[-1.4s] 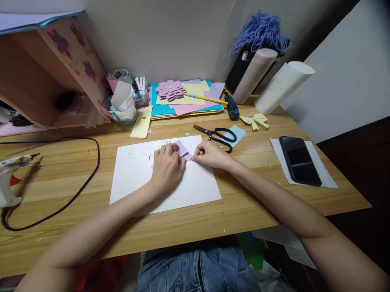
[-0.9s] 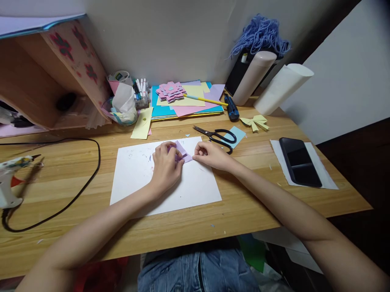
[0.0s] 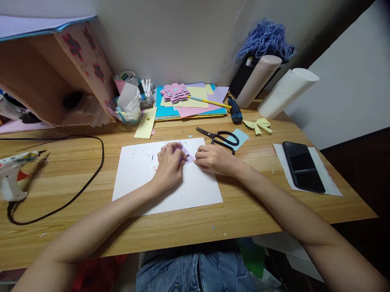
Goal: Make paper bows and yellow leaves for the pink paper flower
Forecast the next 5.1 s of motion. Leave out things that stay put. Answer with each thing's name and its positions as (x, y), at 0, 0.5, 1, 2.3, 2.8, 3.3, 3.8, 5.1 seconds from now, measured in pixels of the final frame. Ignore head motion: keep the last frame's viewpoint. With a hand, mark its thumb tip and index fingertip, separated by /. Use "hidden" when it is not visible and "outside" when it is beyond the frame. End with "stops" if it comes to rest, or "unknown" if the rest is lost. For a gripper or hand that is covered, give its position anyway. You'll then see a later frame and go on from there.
folded purple paper: (185, 153) (184, 153) (181, 152) (186, 166) (184, 151) (183, 148) (185, 155) (187, 153)
left hand: (182, 161)/(186, 159) (181, 161)/(184, 159) (183, 158)/(175, 140) (184, 167)/(187, 167) (177, 151)/(176, 145) (185, 153)/(186, 160) (187, 165)/(186, 168) (193, 167)/(191, 166)
right hand: (197, 162)/(201, 166) (191, 166)/(186, 167) (201, 156)/(195, 159) (191, 161)/(191, 158) (195, 154)/(192, 154) (193, 158)/(188, 155) (192, 168)/(188, 168) (189, 164)/(190, 165)

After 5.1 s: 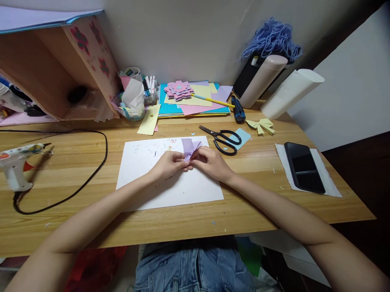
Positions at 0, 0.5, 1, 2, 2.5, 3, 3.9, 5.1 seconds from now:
left hand: (195, 163)/(193, 163) (194, 162)/(194, 163) (193, 161)/(194, 153) (194, 168)/(192, 165) (188, 172)/(196, 161) (194, 157)/(194, 164) (183, 164)/(180, 167) (185, 168)/(182, 167)
right hand: (192, 161)/(192, 161) (193, 158)/(194, 158) (194, 160)/(197, 164) (193, 159)/(201, 164) (195, 156)/(202, 162) (192, 159)/(197, 162) (190, 165)/(190, 163) (189, 164)/(192, 164)

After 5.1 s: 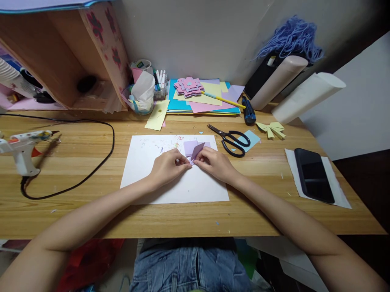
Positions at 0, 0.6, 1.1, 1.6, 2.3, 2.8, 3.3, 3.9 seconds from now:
left hand: (192, 165)/(188, 165) (191, 164)/(187, 164) (185, 165)/(188, 165) (185, 165)/(188, 165) (184, 166)/(193, 162) (189, 171)/(189, 172) (173, 172)/(184, 172) (194, 162)/(187, 138)
right hand: (196, 162)/(198, 163) (196, 162)/(198, 163) (196, 162)/(198, 163) (194, 163)/(198, 161) (204, 159)/(199, 158) (206, 157)/(200, 157) (208, 158)/(204, 155) (196, 158)/(198, 160)

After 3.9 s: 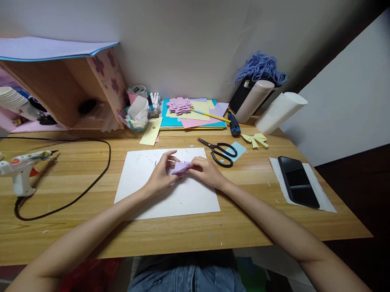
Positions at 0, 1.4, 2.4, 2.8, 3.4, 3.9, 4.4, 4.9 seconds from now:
left hand: (184, 174)/(178, 152) (175, 183)/(179, 186) (183, 185)/(184, 182) (184, 184)/(184, 179) (183, 177)/(181, 176) (183, 174)/(177, 176) stops
right hand: (187, 171)/(189, 172) (189, 181)/(188, 181) (193, 178)/(191, 180) (192, 175)/(190, 176) (191, 175)/(192, 176) (190, 173)/(193, 175) (190, 173)/(194, 175) (193, 173)/(196, 175)

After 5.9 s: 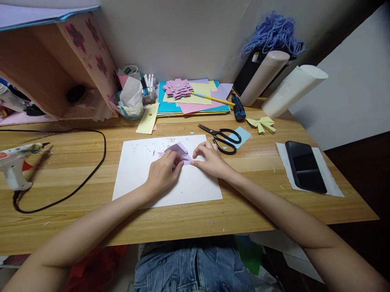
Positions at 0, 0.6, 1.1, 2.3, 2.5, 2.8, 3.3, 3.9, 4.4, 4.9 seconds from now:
left hand: (182, 162)/(180, 162) (180, 163)/(180, 162) (180, 163)/(181, 163) (177, 164)/(181, 158) (177, 164)/(181, 160) (177, 166)/(179, 164) (179, 170)/(178, 172) (180, 167)/(179, 168) (181, 168)/(177, 169) (181, 174)/(180, 172)
right hand: (191, 162)/(194, 158) (193, 165)/(184, 167) (198, 163)/(196, 169) (189, 165)/(185, 163) (189, 169)/(184, 167) (186, 166)/(184, 167) (183, 163)/(184, 163) stops

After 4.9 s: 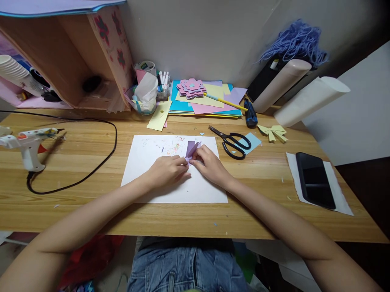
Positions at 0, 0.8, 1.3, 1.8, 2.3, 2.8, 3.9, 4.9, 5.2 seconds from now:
folded purple paper: (191, 152) (191, 150) (191, 151) (192, 150) (192, 151) (189, 150) (200, 148) stops
right hand: (192, 160)/(194, 161) (192, 160)/(195, 160) (195, 159)/(195, 159) (194, 163)/(189, 164) (197, 162)/(197, 166) (201, 155)/(198, 154) (204, 147)/(205, 152) stops

